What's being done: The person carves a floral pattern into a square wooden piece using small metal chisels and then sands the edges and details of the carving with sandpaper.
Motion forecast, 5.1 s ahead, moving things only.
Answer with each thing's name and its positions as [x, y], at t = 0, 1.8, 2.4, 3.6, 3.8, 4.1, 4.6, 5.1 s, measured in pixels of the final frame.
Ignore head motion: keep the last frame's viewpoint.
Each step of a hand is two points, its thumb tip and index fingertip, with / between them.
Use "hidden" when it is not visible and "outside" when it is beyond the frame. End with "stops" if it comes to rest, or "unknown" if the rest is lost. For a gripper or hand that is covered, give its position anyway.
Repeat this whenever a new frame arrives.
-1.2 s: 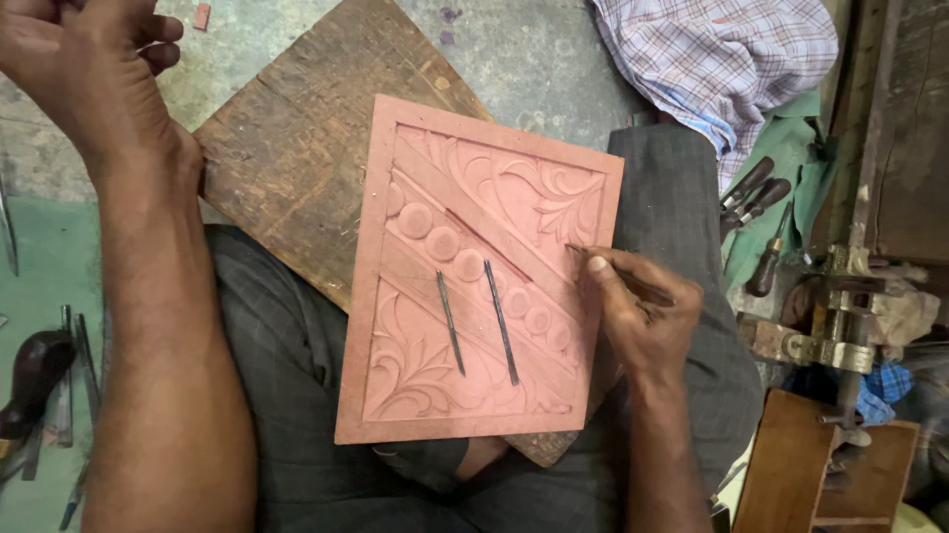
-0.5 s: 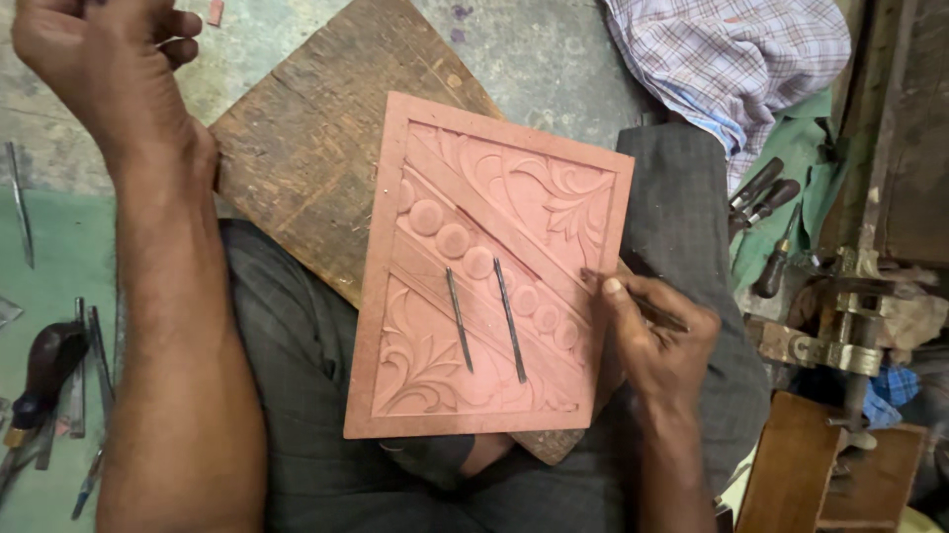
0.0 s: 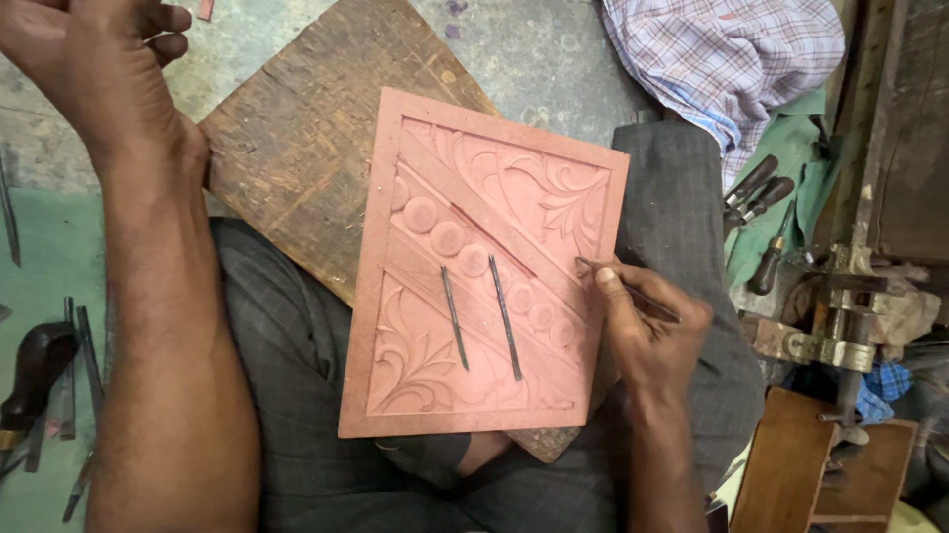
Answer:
thin metal chisel: [629, 287] [392, 345] stops
thin metal chisel: [455, 318] [461, 300] [603, 309] [647, 268] [645, 283] [643, 275] [638, 294] [637, 296]
left hand: outside/[133, 0] outside/[120, 5] outside [160, 0]/outside [163, 3]/outside [164, 3]/outside outside outside
right hand: [610, 277]/[614, 264] [455, 334]/[468, 315] [583, 307]/[584, 292] [636, 261]/[645, 260] [635, 269]/[641, 265] [635, 263]/[640, 262] [626, 283]/[635, 283] [624, 286]/[633, 291]

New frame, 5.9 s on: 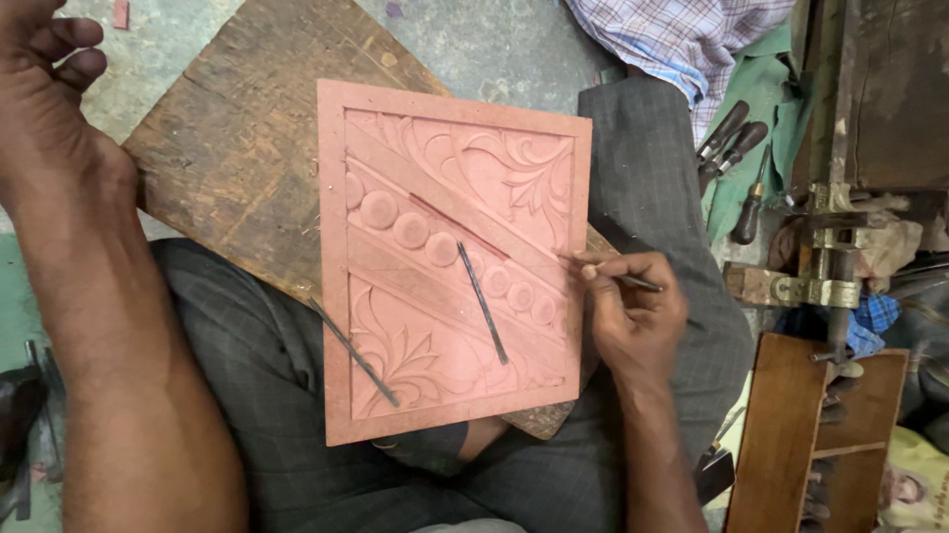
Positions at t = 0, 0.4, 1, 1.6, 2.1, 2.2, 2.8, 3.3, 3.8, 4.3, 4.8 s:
left hand: [52, 5]/[50, 6] [46, 5]/[42, 5] [48, 12]/[46, 5] [41, 13]/outside [45, 7]/outside [41, 7]/outside outside outside outside outside outside
right hand: [596, 270]/[607, 271] [596, 270]/[604, 272] [599, 269]/[603, 272] [597, 244]/[598, 244] [599, 253]/[597, 250] [597, 249]/[596, 246] [597, 260]/[602, 256] [596, 272]/[599, 270] [601, 254]/[606, 250] [598, 259]/[596, 257] [597, 256]/[593, 253]

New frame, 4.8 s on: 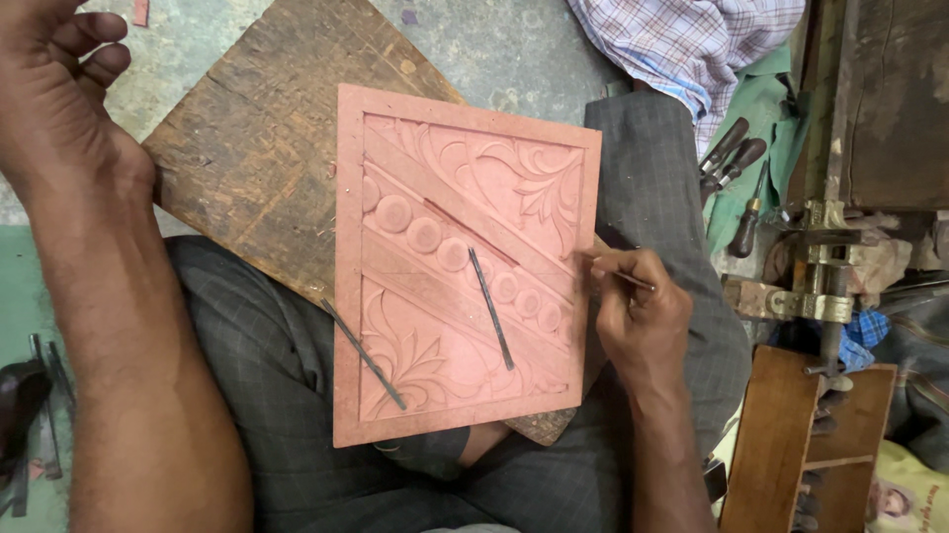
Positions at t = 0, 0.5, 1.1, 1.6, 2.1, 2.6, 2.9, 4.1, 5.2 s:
thin metal chisel: [617, 271] [617, 265] [601, 266] [590, 257] [593, 254] [582, 243] [600, 267] [629, 281] [626, 301]
left hand: outside [70, 3]/outside [69, 14]/outside [70, 18]/outside [66, 7]/outside [61, 6]/[29, 1] [65, 7]/outside [93, 13]/outside [506, 429]/[506, 384]
right hand: [608, 268]/[604, 264] [604, 266]/[606, 263] [583, 260]/[593, 258] [567, 251]/[574, 250] [572, 246]/[579, 249] [563, 242]/[571, 244] [580, 262]/[591, 263] [612, 281]/[618, 266] [606, 303]/[608, 299]

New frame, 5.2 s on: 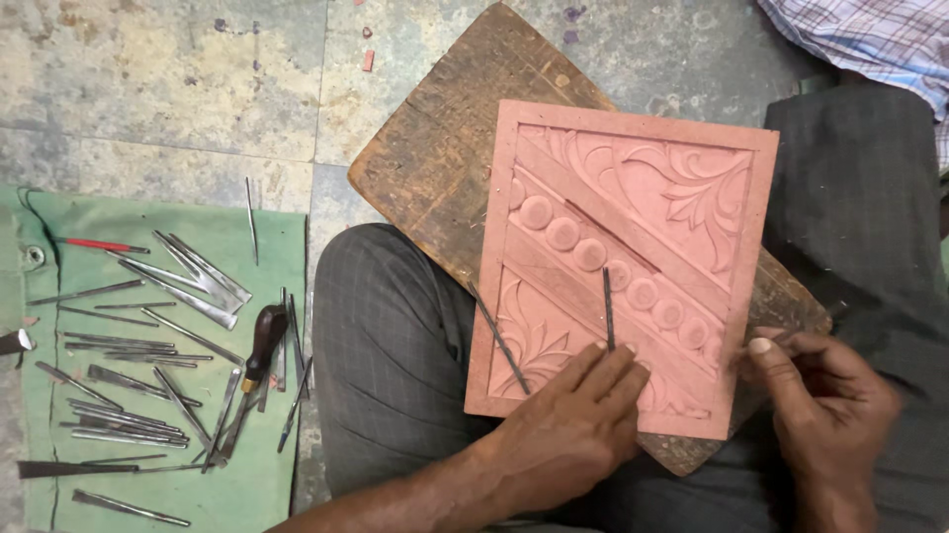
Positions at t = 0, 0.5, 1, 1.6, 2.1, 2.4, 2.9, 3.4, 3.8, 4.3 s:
thin metal chisel: [793, 348] [770, 318] [747, 282] [681, 243] [613, 241] [618, 250] [616, 245] [620, 249] [614, 237] [585, 237]
thin dark metal chisel: [609, 326] [612, 308] [628, 292] [590, 310] [557, 326] [527, 310] [522, 345] stops
left hand: [619, 451]/[625, 405] [629, 370]/[609, 360] [638, 352]/[628, 347] [689, 365]/[679, 366] [554, 356]/[544, 359] [537, 328]/[522, 342] [378, 145]/[381, 167] [297, 50]/[315, 89] [306, 60]/[317, 87] [306, 60]/[316, 82]
right hand: [765, 346]/[768, 342] [725, 303]/[733, 290] [707, 260]/[707, 248] [650, 239]/[653, 227] [583, 244]/[584, 226] [585, 254]/[579, 238] [584, 252]/[581, 238] [591, 259]/[586, 245] [582, 240]/[581, 225] [556, 231]/[552, 222]

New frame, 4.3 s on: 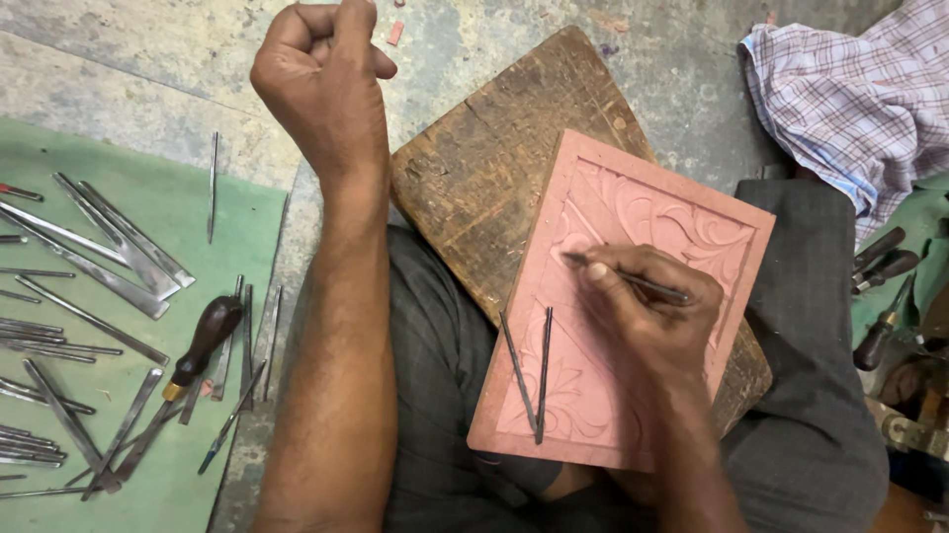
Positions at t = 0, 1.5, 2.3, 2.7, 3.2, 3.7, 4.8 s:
thin metal chisel: [627, 277] [643, 296] [646, 293] [648, 289] [665, 276] [660, 281] [653, 273]
left hand: outside/[362, 31] outside/[370, 37] outside/[376, 20] outside/[376, 17] outside/[375, 28] stops
right hand: [596, 264]/[595, 255] [610, 286]/[615, 272] [615, 284]/[620, 269] [621, 279]/[621, 270] [637, 271]/[640, 260] [631, 268]/[636, 256] [625, 262]/[627, 253]

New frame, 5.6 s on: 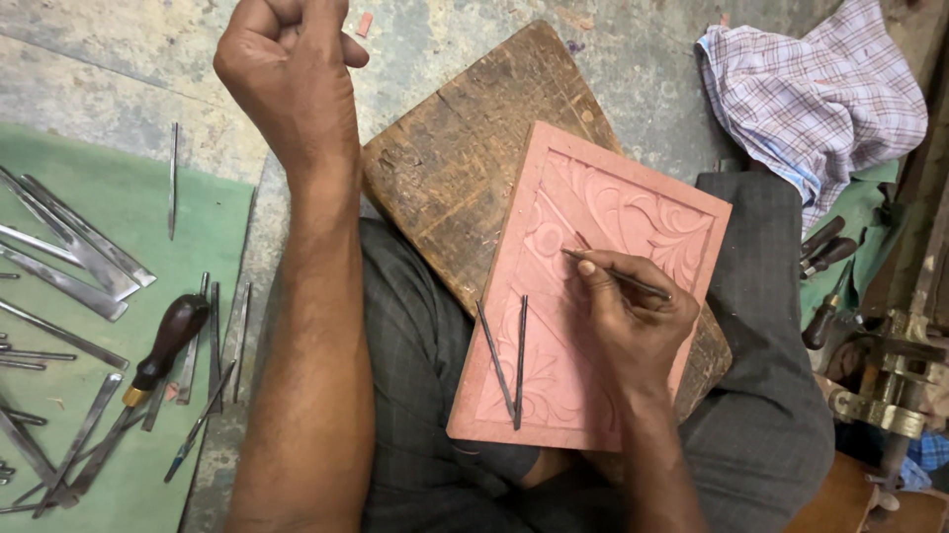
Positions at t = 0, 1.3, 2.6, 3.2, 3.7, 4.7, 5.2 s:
thin metal chisel: [617, 275] [622, 280] [594, 245] [639, 255] [648, 308] [676, 339] [669, 348]
left hand: outside/[336, 21] outside/[337, 22] outside/[327, 17] outside/[329, 26] outside/[327, 44] [327, 0]/[330, 49] [328, 6]/[337, 54]
right hand: [589, 263]/[591, 252] [598, 266]/[589, 253] [565, 238]/[566, 228] [611, 238]/[612, 230] [624, 296]/[629, 285] [651, 324]/[655, 318] [642, 329]/[646, 319]

